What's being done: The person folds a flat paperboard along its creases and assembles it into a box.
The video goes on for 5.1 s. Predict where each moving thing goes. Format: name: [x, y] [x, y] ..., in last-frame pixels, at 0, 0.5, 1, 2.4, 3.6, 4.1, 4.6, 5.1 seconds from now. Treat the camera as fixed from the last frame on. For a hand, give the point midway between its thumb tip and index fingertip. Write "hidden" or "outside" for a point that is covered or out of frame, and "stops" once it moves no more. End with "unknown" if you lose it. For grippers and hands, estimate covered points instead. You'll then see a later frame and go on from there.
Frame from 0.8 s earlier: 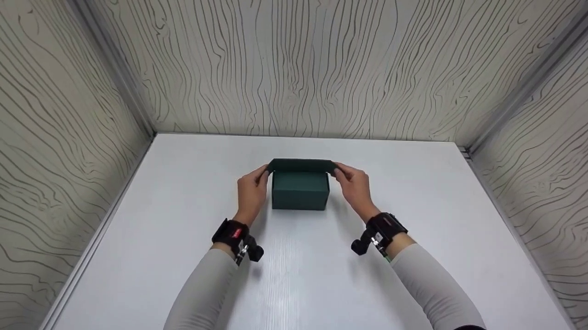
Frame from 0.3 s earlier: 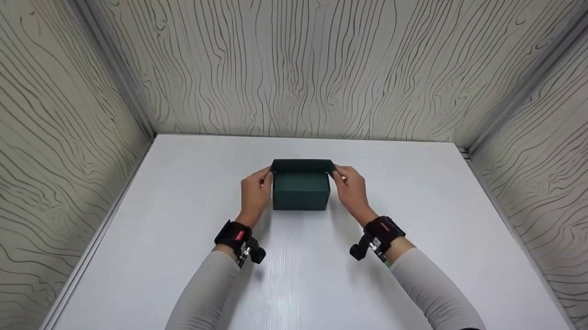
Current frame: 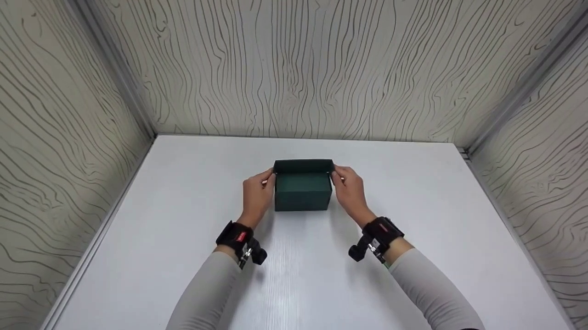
left hand: [282, 179] [284, 178] [285, 179] [286, 184] [288, 194] stops
right hand: [339, 176] [337, 177] [337, 177] [337, 184] [335, 189] [334, 193] stops

